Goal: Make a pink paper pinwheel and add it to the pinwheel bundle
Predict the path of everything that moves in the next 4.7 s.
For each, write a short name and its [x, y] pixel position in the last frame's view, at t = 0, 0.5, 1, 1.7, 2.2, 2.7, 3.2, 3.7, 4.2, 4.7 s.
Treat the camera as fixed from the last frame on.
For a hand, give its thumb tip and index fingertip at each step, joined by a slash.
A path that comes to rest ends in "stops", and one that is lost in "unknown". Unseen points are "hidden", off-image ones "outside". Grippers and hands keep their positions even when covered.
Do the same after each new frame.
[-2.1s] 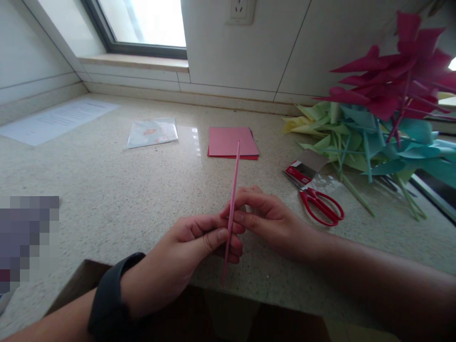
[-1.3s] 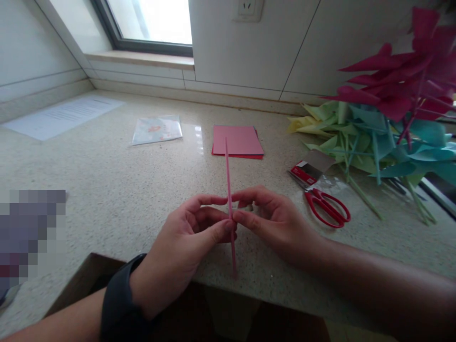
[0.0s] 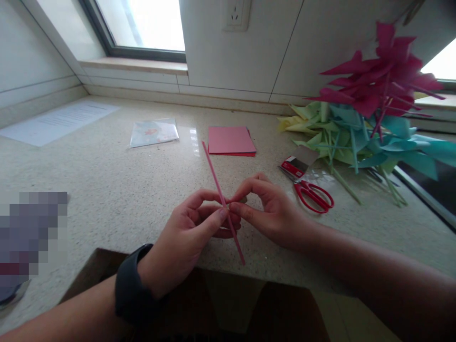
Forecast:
thin pink rolled paper stick: [224, 203] [224, 210] [247, 263] [250, 287] [247, 266] [249, 265] [251, 269] [249, 268] [248, 265] [240, 254]
small clear tape roll: [233, 204] [242, 205] [272, 254] [266, 275] [259, 261] [263, 260] [265, 258] [267, 259] [265, 260] [279, 271]
red-handled scissors: [306, 191] [306, 191] [306, 191] [310, 194] [319, 213] outside outside outside [280, 339] [292, 327]
left hand: [230, 208]/[226, 205] [234, 219]/[229, 215] [262, 278]/[258, 262] [267, 291]/[265, 272] [255, 265]/[259, 253] [256, 263]/[262, 249] [260, 271]/[265, 252] [260, 269]/[263, 248] [257, 266]/[261, 247] [248, 252]/[250, 236]
right hand: [230, 205]/[234, 207] [231, 212]/[235, 210] [254, 260]/[264, 262] [318, 207]/[309, 198] [329, 226]/[335, 238] outside outside outside outside [286, 331]/[273, 323]

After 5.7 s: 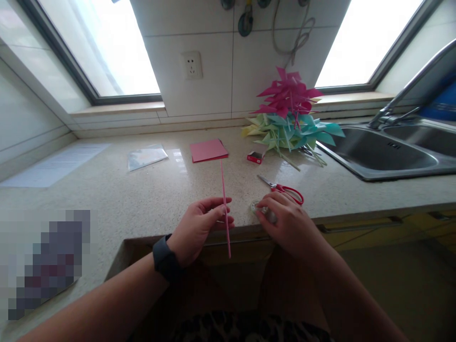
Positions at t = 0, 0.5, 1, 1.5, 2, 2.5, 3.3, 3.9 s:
thin pink rolled paper stick: [226, 209] [243, 219] [252, 211] [254, 214] [254, 222] [280, 159] [207, 168] [210, 171]
left hand: [231, 207]/[232, 201] [244, 221]/[246, 206] [254, 238]/[245, 231] [254, 238]/[252, 239] [251, 241]/[253, 244] [236, 223]/[240, 237] [238, 239]/[230, 240] [238, 238]/[228, 240]
right hand: [261, 209]/[258, 208] [242, 220]/[237, 219] [244, 218]/[247, 224] [247, 218]/[248, 228] [248, 220]/[246, 229] [270, 169]/[267, 174] [212, 167]/[214, 161] [210, 160]/[209, 154]

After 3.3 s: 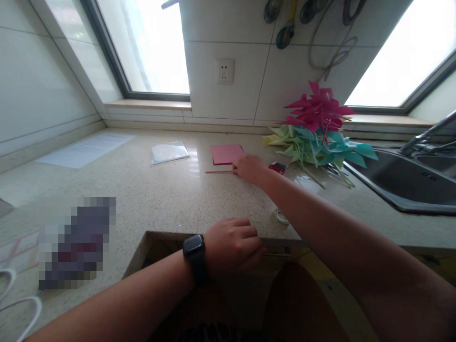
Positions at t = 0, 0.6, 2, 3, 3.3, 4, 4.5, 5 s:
small clear tape roll: [281, 218] [281, 218] [281, 218] [299, 200] [313, 186] [306, 185] stops
pink square paper sheet: [227, 154] [227, 154] [226, 172] [243, 204] [246, 210] [254, 217] [254, 224] [256, 233]
left hand: [266, 252]/[253, 252] [266, 251]/[252, 252] [253, 235]/[257, 238] [256, 245]/[248, 209] [253, 258]/[251, 213] [257, 255]/[258, 227] [241, 200]/[235, 207] [244, 197]/[247, 220]
right hand: [234, 172]/[235, 167] [231, 165]/[231, 158] [249, 181]/[244, 180] [300, 207]/[299, 194] [303, 185]/[304, 180] [275, 250]/[265, 237] [297, 249]/[286, 243] [310, 263]/[298, 259]

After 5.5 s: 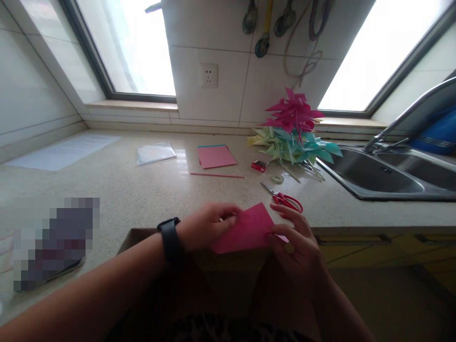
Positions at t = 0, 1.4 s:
left hand: [239, 222]/[247, 221] [246, 229]/[236, 224]
right hand: [270, 236]/[268, 236] [259, 219]/[256, 219]

